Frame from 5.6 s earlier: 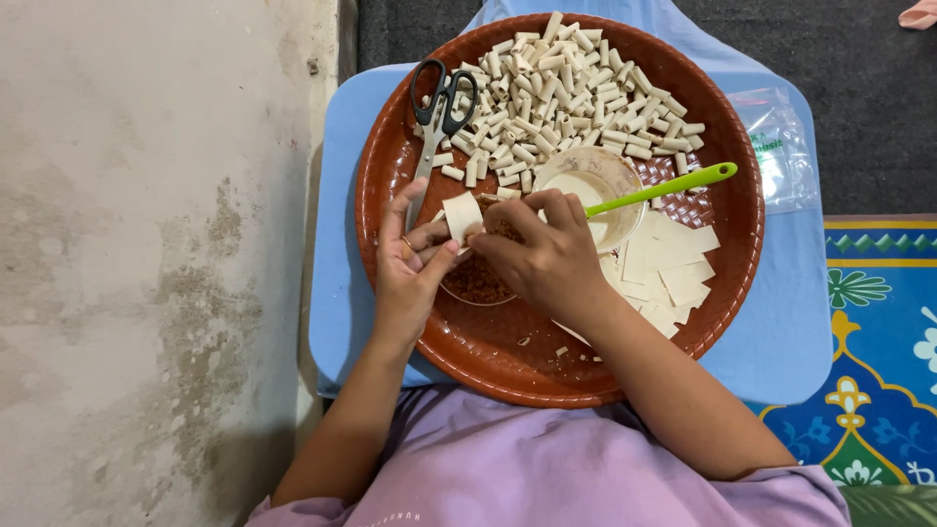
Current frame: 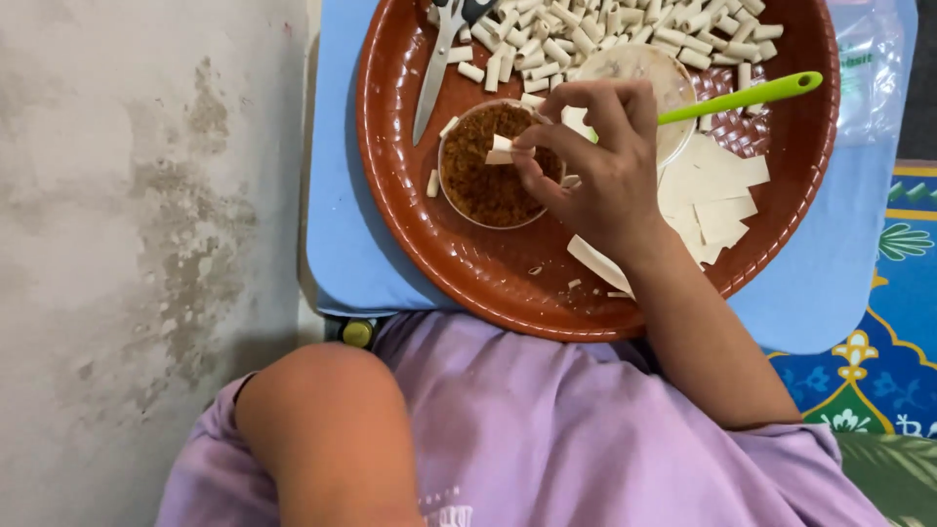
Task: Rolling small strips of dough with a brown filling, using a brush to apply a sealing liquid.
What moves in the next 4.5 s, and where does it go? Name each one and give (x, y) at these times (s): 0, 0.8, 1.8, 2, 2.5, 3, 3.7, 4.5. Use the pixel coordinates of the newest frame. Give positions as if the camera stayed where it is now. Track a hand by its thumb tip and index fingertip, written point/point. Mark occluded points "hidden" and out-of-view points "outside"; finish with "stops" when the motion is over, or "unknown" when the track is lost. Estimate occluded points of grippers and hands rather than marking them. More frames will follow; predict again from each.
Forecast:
dough strip with brown filling: (502, 149) (512, 125) (522, 132) (521, 133) (496, 111) (487, 111) (509, 122) (515, 128)
right hand: (518, 142)/(524, 147) (537, 144)/(530, 152) (530, 169)/(535, 157) (527, 169)/(535, 155) (541, 141)/(555, 150) (545, 156)/(522, 149) (519, 152)/(508, 139) (526, 159)/(562, 101)

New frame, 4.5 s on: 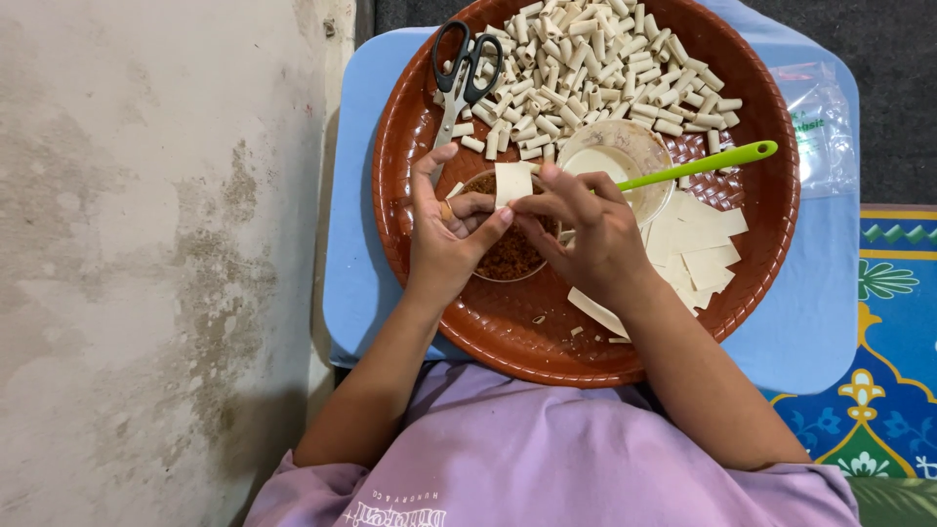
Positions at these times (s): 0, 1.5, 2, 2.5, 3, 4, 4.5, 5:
dough strip with brown filling: (512, 186) (541, 225) (538, 193) (531, 154) (534, 154) (566, 186) (566, 189) (568, 193)
green silicone brush: (679, 170) (679, 170) (676, 175) (638, 184) (679, 179) (697, 181) (712, 185) (725, 185)
left hand: (506, 215)/(451, 151) (521, 226)/(469, 157) (525, 202)/(468, 149) (520, 163)/(461, 124) (527, 168)/(478, 129) (551, 192)/(512, 125) (557, 195)/(521, 128) (557, 196)/(524, 130)
right hand: (524, 211)/(550, 167) (514, 247)/(541, 150) (691, 175)/(732, 138) (649, 176)/(643, 176) (739, 166)/(743, 172) (818, 164)/(790, 159) (830, 177)/(810, 173) (849, 180)/(818, 174)

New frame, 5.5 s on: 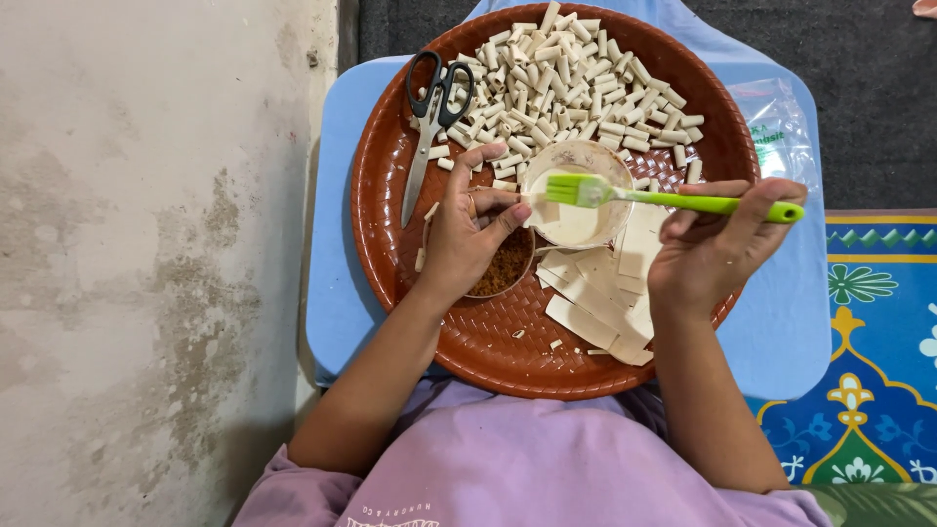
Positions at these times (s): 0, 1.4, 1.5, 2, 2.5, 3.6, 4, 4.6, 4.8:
dough strip with brown filling: (540, 209) (530, 189) (531, 190) (539, 200) (540, 200) (546, 203) (542, 201) (538, 195) (537, 194)
green silicone brush: (674, 201) (687, 201) (686, 205) (678, 202) (643, 197) (645, 196) (642, 194) (646, 190) (646, 187)
left hand: (529, 210)/(499, 150) (517, 197)/(480, 139) (516, 200)/(479, 140) (525, 206)/(495, 148) (531, 206)/(487, 152) (540, 210)/(537, 181) (538, 210)/(535, 182) (535, 208)/(505, 163) (534, 206)/(505, 167)
right hand: (784, 191)/(762, 189) (786, 199)/(771, 195) (795, 204)/(777, 199) (762, 191)/(757, 191) (663, 166)/(738, 141) (661, 171)/(721, 137) (660, 169)/(718, 136) (662, 177)/(732, 129) (588, 221)/(621, 183)

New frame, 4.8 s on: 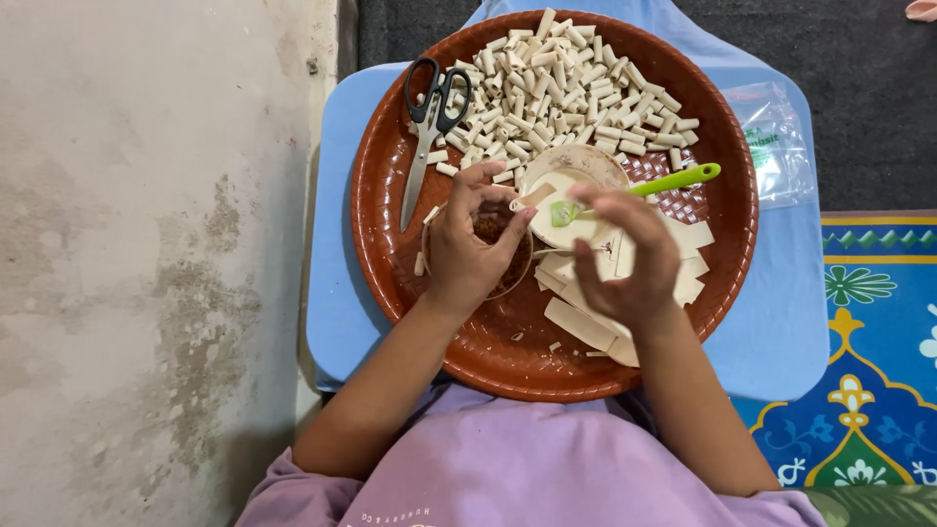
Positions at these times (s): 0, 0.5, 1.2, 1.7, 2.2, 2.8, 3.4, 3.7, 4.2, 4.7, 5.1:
dough strip with brown filling: (531, 198) (525, 198) (529, 197) (531, 196) (531, 222) (547, 220) (559, 203) (567, 194) stops
left hand: (529, 209)/(500, 172) (530, 209)/(496, 165) (525, 207)/(497, 167) (529, 218)/(484, 164) (536, 224)/(479, 161) (543, 222)/(482, 155) (543, 203)/(493, 150) (561, 193)/(508, 143) (568, 187)/(511, 138) (568, 190)/(511, 141) (570, 194)/(513, 145)
right hand: (582, 224)/(614, 186) (536, 236)/(555, 216) (542, 219)/(536, 209) (550, 213)/(566, 195) (531, 227)/(541, 192) (530, 230)/(565, 179) (538, 214)/(592, 159) (549, 202)/(607, 157) (558, 193)/(607, 158) (559, 198)/(595, 164) (559, 194)/(613, 163)

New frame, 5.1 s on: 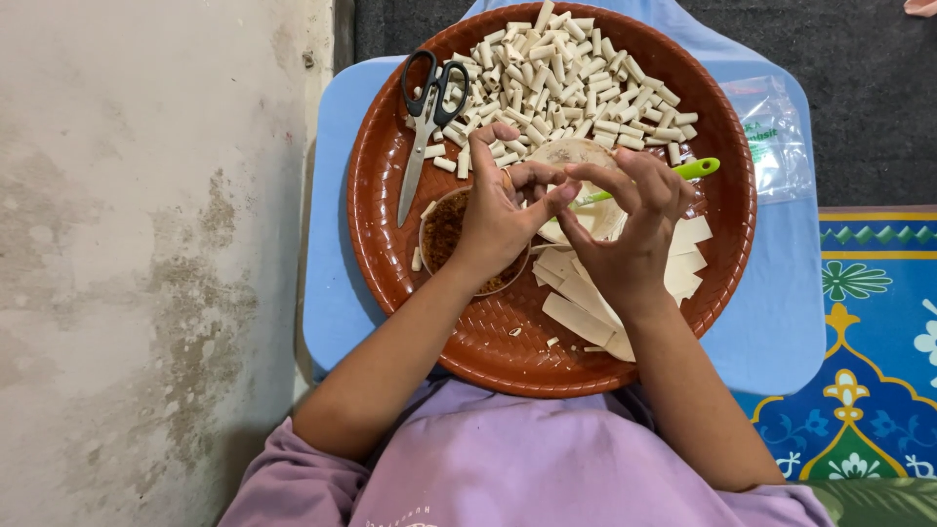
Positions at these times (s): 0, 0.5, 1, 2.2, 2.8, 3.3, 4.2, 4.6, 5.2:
dough strip with brown filling: (571, 192) (574, 189) (572, 185) (663, 128) (691, 149) stops
plain dough strip: hidden hidden hidden hidden (601, 279) (592, 280) (453, 194) (428, 194) (437, 198)
left hand: (573, 189)/(516, 139) (572, 197)/(518, 142) (567, 192)/(528, 156) (573, 281)/(583, 277) (574, 300)/(590, 291) (599, 279)/(588, 274) (446, 204)/(453, 205) (433, 216)/(420, 209) (433, 215)/(430, 200)
right hand: (562, 189)/(618, 158) (565, 190)/(620, 158) (575, 192)/(641, 137) (677, 126)/(693, 81) (704, 148)/(726, 114) (764, 109)/(832, 82) (549, 247)/(513, 220) (498, 238)/(496, 227) (489, 242)/(495, 233)

